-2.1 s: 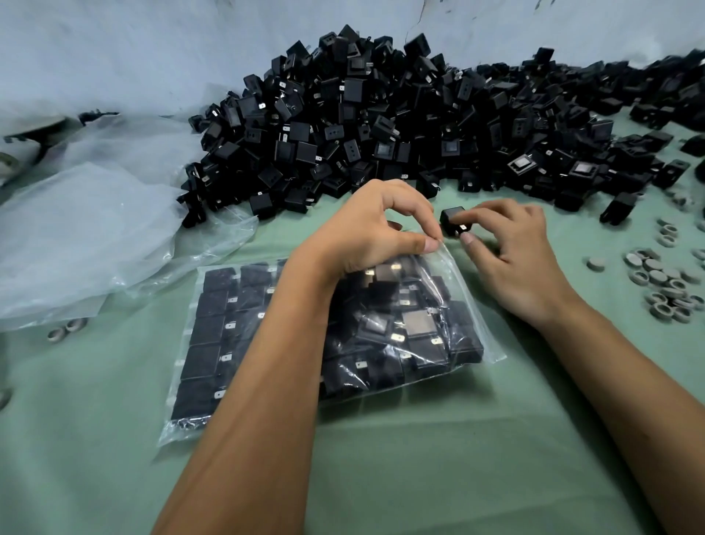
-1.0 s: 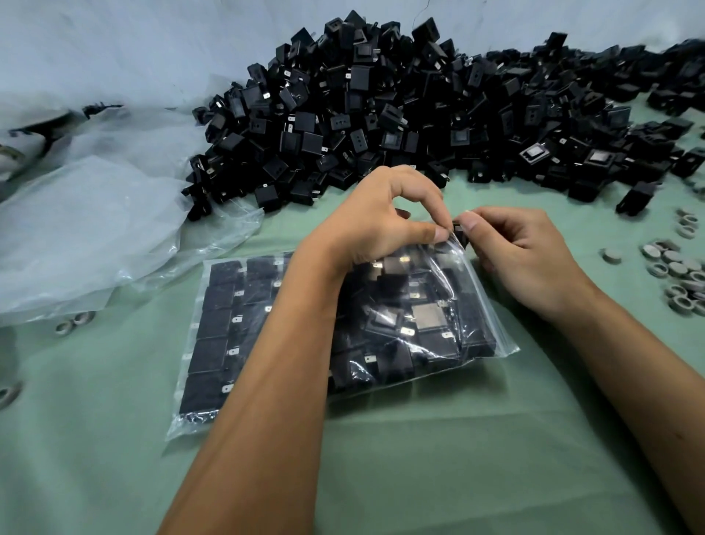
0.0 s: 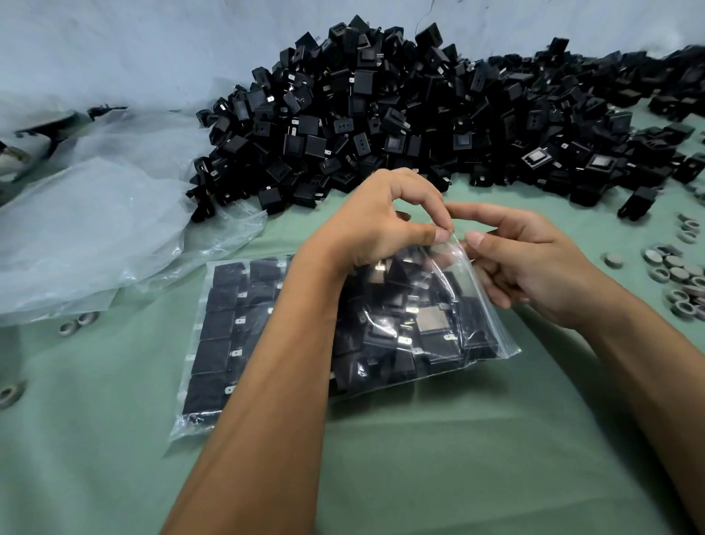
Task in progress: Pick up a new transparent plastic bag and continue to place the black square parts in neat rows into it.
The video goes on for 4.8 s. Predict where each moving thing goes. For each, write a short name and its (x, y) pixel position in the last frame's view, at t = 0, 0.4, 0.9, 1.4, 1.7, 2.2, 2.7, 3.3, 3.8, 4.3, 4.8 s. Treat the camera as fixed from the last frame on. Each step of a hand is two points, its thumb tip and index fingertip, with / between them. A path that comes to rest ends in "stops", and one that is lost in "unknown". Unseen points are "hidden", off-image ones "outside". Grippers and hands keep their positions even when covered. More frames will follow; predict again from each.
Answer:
black square part: (439, 180) (439, 180) (462, 201) (449, 268) hidden hidden hidden hidden hidden hidden hidden
left hand: (442, 239)/(442, 231) (444, 240)/(444, 232) (440, 241)/(442, 232) (445, 239)/(447, 228) (444, 237)/(445, 228) (445, 237)/(444, 230) (434, 243)/(438, 236) (288, 218)/(255, 198) (324, 231)/(306, 204) (290, 210)/(298, 206) (284, 210)/(296, 205)
right hand: (468, 235)/(440, 210) (477, 201)/(463, 199) (438, 206)/(439, 207) (446, 287)/(439, 252) (457, 279)/(457, 247) (473, 241)/(480, 232) (407, 192)/(389, 167) (363, 204)/(341, 177) (333, 180)/(336, 150) (302, 210)/(284, 184) (395, 201)/(383, 181)

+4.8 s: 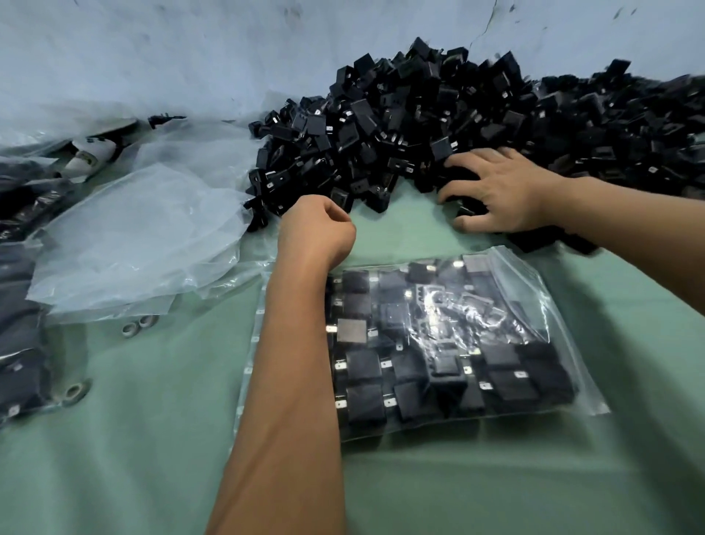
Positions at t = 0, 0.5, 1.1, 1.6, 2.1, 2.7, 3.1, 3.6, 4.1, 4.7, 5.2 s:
black square part: hidden (476, 215) (546, 236) (537, 267) (515, 282) hidden hidden hidden hidden hidden hidden
black square part: hidden hidden hidden hidden (552, 240) (546, 239) (544, 239) (536, 259) (509, 290) (480, 316) hidden
left hand: (340, 226)/(353, 221) (400, 224)/(400, 219) (491, 262)/(541, 268) (507, 264)/(522, 258) (505, 253)/(518, 248) (508, 254)/(521, 247) (511, 256)/(524, 251) (511, 257)/(522, 250) (508, 255)/(522, 247) (509, 255)/(523, 246) (510, 256)/(525, 252)
right hand: (451, 222)/(437, 201) (463, 230)/(463, 206) (563, 226)/(551, 222) (540, 248)/(530, 259) (524, 270)/(517, 282) (537, 255)/(520, 240) (536, 270)/(520, 224) (528, 276)/(544, 218) (529, 291)/(529, 240) (514, 297)/(517, 246) (562, 268)/(571, 241)

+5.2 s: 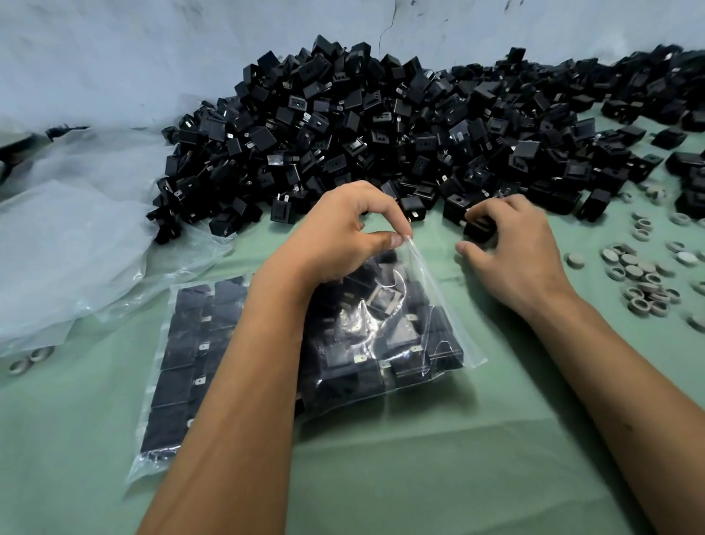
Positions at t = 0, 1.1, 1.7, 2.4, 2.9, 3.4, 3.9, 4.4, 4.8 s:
black square part: (479, 229) (383, 296) hidden hidden hidden hidden hidden hidden hidden
black square part: (413, 207) (413, 207) (413, 207) (430, 239) (425, 254) (416, 282) (388, 302) hidden hidden
right hand: (462, 246)/(469, 219) (411, 265)/(414, 242) (430, 243)/(430, 236) (409, 253)/(413, 233) (426, 273)/(416, 249) (410, 302)/(408, 284) (406, 300)/(408, 294) (409, 272)/(406, 271) (432, 250)/(432, 217)

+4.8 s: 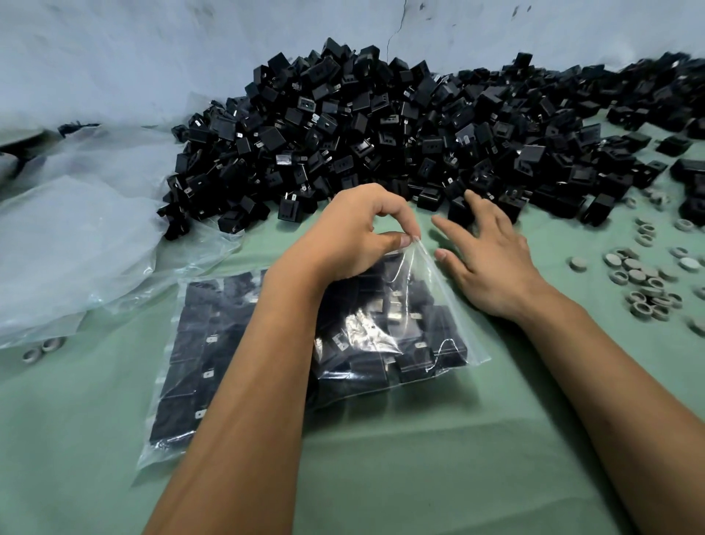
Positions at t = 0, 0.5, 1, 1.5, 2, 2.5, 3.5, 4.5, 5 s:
black square part: (460, 213) (449, 236) (437, 259) (415, 277) (384, 300) hidden hidden hidden hidden
black square part: hidden hidden (478, 204) (478, 204) (478, 204) (456, 228) (414, 275) hidden hidden
black square part: (511, 206) (511, 206) (511, 206) (511, 206) (511, 206) (511, 206) (511, 206) (511, 206) (503, 221)
right hand: (437, 251)/(437, 218) (440, 255)/(441, 232) (435, 238)/(427, 265) (421, 274)/(420, 280) (411, 287)/(407, 280) (423, 224)/(419, 209) (417, 290)/(416, 260) (451, 239)/(452, 235) (466, 244)/(481, 227)

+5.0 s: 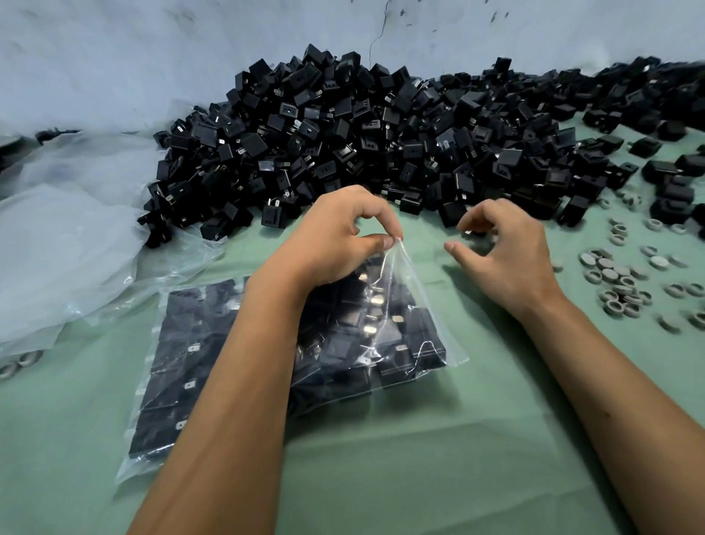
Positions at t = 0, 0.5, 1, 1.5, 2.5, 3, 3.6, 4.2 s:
black square part: (480, 224) (474, 229) (427, 250) (394, 278) hidden hidden hidden hidden
black square part: hidden hidden hidden (474, 219) (474, 219) (468, 222) (419, 276) hidden
left hand: (393, 242)/(401, 237) (394, 241)/(401, 236) (392, 241)/(401, 236) (389, 237)/(397, 232) (381, 229)/(391, 226) (386, 233)/(396, 230) (397, 255)/(410, 246) (395, 249)/(404, 239)
right hand: (447, 247)/(461, 230) (446, 244)/(473, 216) (438, 229)/(426, 228) (397, 253)/(402, 269) (390, 265)/(375, 257) (451, 247)/(457, 208) (413, 289)/(405, 230) (401, 295)/(397, 263)

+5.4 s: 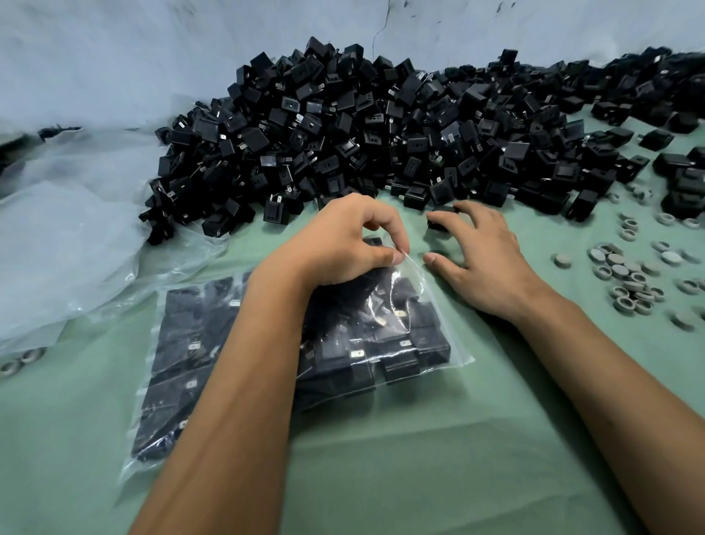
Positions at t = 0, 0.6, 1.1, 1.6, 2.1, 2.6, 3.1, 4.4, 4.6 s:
black square part: (441, 220) (445, 244) (443, 247) (425, 252) (397, 279) hidden hidden hidden hidden
black square part: hidden hidden hidden (440, 192) (440, 192) (440, 192) (430, 201) (382, 273) hidden
left hand: (402, 256)/(407, 251) (393, 250)/(410, 238) (393, 247)/(424, 239) (405, 248)/(410, 242) (405, 241)/(411, 235) (407, 240)/(412, 235) (399, 245)/(404, 240) (404, 234)/(410, 228) (405, 234)/(411, 228)
right hand: (423, 254)/(429, 216) (433, 252)/(423, 229) (431, 255)/(412, 231) (422, 273)/(420, 248) (405, 291)/(402, 278) (391, 298)/(386, 287) (418, 212)/(414, 199) (400, 271)/(407, 234) (390, 261)/(405, 238)

